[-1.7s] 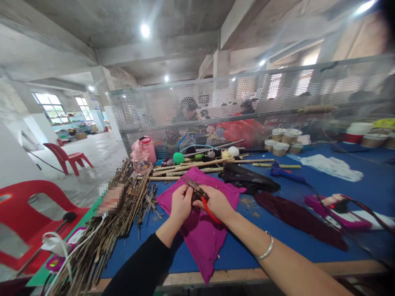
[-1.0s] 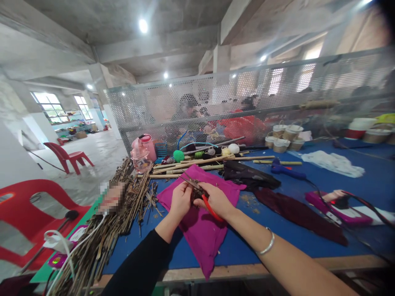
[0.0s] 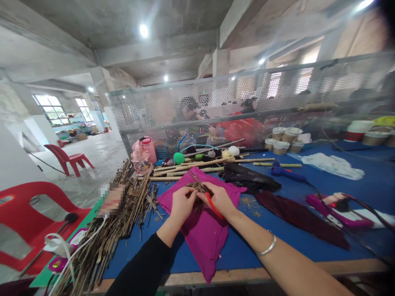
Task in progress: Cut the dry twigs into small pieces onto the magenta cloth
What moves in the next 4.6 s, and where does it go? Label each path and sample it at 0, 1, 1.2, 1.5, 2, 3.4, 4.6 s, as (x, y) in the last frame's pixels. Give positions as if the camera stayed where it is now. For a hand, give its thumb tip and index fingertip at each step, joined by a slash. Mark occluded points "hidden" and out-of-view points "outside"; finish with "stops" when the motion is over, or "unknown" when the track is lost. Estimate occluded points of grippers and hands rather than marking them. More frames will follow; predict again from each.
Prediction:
right hand: (198, 195)/(198, 187) (197, 197)/(198, 185) (194, 203)/(196, 188) (193, 205)/(195, 189) (195, 202)/(197, 194) (196, 205)/(197, 189) (195, 207)/(197, 190)

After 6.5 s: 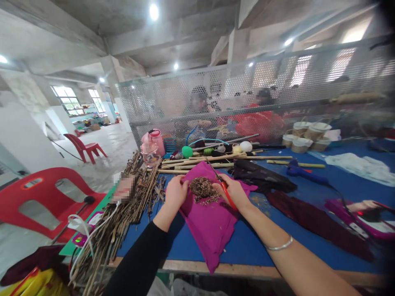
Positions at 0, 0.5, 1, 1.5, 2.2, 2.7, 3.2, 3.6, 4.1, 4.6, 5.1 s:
red and yellow handled scissors: (223, 185) (223, 186) (221, 187) (227, 182) (231, 181) (229, 182) (228, 182) (226, 183) (226, 185) (225, 185) (232, 176)
thin dry brown twig: hidden hidden hidden hidden hidden hidden (167, 204) (167, 204) (159, 208) (174, 196) (211, 204)
left hand: (185, 181)/(184, 176) (149, 187)/(150, 187) (159, 187)/(157, 187) (158, 196)/(156, 194) (151, 193)/(148, 191) (155, 205)/(152, 199) (162, 200)/(162, 203) (158, 198)/(160, 200) (157, 193)/(154, 193) (178, 198)/(177, 200) (209, 208)/(211, 209)
right hand: (213, 184)/(215, 178) (213, 185)/(214, 180) (212, 188)/(211, 183) (219, 180)/(219, 176) (221, 178)/(221, 175) (220, 180)/(220, 176) (219, 181)/(218, 177) (217, 183)/(217, 178) (216, 184)/(216, 179) (215, 184)/(215, 180) (221, 177)/(224, 172)

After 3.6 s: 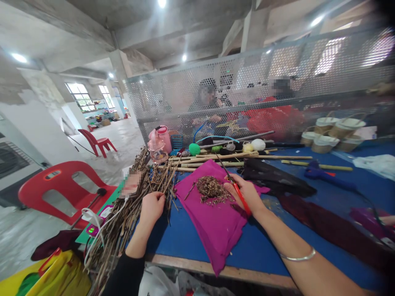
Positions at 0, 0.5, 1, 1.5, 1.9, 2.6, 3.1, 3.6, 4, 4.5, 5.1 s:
red and yellow handled scissors: (235, 185) (234, 187) (233, 186) (242, 177) (238, 177) (228, 187) (226, 191) (225, 189) (227, 190) (228, 186) (228, 190)
thin dry brown twig: (173, 202) (165, 206) (180, 195) (218, 206) (218, 218) (224, 202) (223, 203) (220, 200) (224, 200) (223, 198) (219, 213)
left hand: (164, 195)/(166, 197) (163, 191)/(160, 191) (184, 198)/(182, 200) (216, 210)/(218, 211) (227, 196)/(221, 202) (203, 180)/(203, 186) (204, 177)/(204, 186) (206, 184)/(208, 185) (202, 176)/(204, 183) (208, 182)/(206, 192) (214, 185)/(215, 189)
right hand: (225, 184)/(225, 179) (224, 185)/(224, 180) (222, 185)/(222, 180) (229, 179)/(233, 173) (226, 179)/(229, 174) (218, 195)/(219, 184) (217, 202)/(215, 191) (218, 199)/(216, 188) (218, 199)/(215, 187) (218, 194)/(218, 183) (217, 193)/(217, 183)

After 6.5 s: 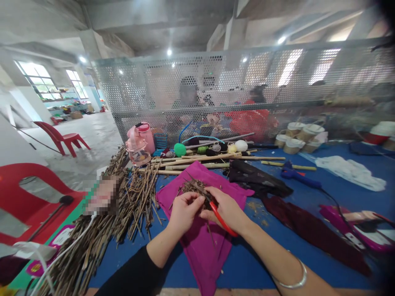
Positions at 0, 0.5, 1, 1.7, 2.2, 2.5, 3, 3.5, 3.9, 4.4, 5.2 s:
red and yellow handled scissors: (212, 205) (212, 205) (212, 204) (212, 206) (211, 206) (214, 202) (223, 194) (227, 190) (230, 188) (228, 190) (213, 205)
thin dry brown twig: (207, 221) (207, 221) (205, 216) (210, 225) (211, 229) (181, 189) (172, 222) (185, 222) (195, 223) (199, 228) (209, 225)
left hand: (205, 197)/(205, 201) (205, 197)/(204, 202) (205, 196)/(201, 200) (206, 197)/(200, 202) (203, 195)/(200, 200) (176, 180)/(176, 186) (190, 194)/(185, 203) (190, 221)/(187, 222) (192, 225)/(191, 229) (200, 204)/(205, 204) (206, 201)/(207, 199)
right hand: (200, 213)/(202, 192) (199, 212)/(202, 196) (202, 211)/(204, 200) (200, 213)/(203, 198) (201, 210)/(203, 203) (202, 206)/(203, 195) (211, 192)/(211, 187) (215, 187)/(216, 183) (219, 184)/(218, 182) (217, 186)/(217, 182) (201, 215)/(204, 189)

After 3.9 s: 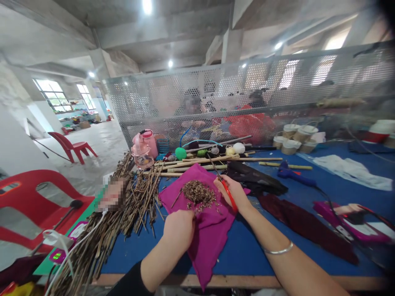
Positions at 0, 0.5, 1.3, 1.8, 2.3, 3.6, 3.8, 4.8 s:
red and yellow handled scissors: (225, 186) (223, 187) (210, 201) stops
thin dry brown twig: (194, 218) (196, 219) (205, 217) (204, 219) (201, 216) (202, 215) (203, 218) (201, 218)
left hand: (191, 219)/(191, 223) (197, 198)/(202, 199) (202, 196)/(205, 195) (202, 196)/(204, 197) (201, 196)/(201, 198) (200, 194)/(203, 196) (201, 195)/(203, 200) (200, 195)/(202, 202)
right hand: (214, 182)/(215, 181) (213, 184)/(214, 181) (198, 210)/(201, 187) (197, 209)/(200, 196) (198, 210)/(201, 191) (196, 211)/(199, 191) (196, 212)/(198, 191) (200, 211)/(200, 191)

